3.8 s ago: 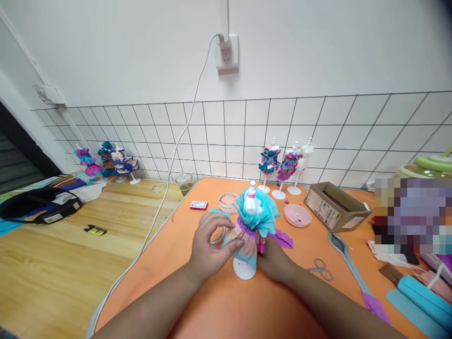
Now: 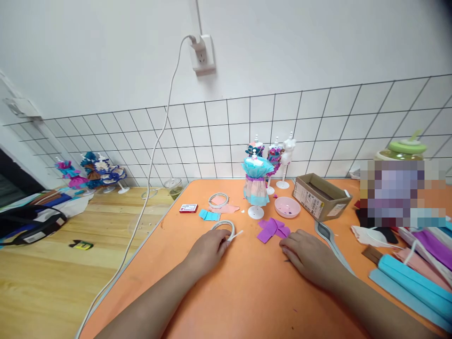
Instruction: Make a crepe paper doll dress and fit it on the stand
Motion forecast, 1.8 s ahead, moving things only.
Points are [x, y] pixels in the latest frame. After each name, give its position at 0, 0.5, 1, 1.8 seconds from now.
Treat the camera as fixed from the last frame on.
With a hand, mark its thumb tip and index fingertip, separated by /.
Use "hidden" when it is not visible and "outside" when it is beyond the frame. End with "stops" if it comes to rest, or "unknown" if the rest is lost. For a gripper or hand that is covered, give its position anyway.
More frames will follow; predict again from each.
thin white tape roll with loose end: [224, 230] [217, 212] [220, 218] [217, 217]
left hand: [228, 240]/[230, 243] [214, 224]/[222, 220] [217, 229]/[224, 220] [220, 233]/[226, 225]
right hand: [287, 247]/[284, 252] [307, 257]/[293, 260] [313, 268]/[303, 266] [297, 242]/[294, 235]

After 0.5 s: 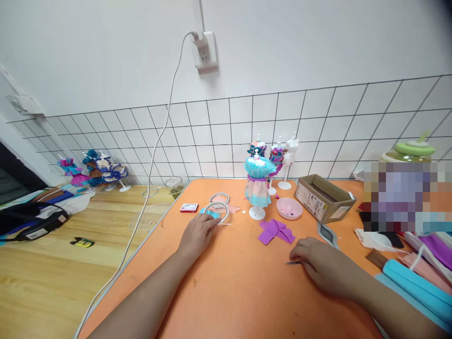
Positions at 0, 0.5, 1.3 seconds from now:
left hand: [215, 225]/[222, 221] [217, 230]/[225, 220] [221, 234]/[226, 226]
right hand: [309, 261]/[294, 263] [315, 272]/[304, 269] [299, 244]/[296, 237]

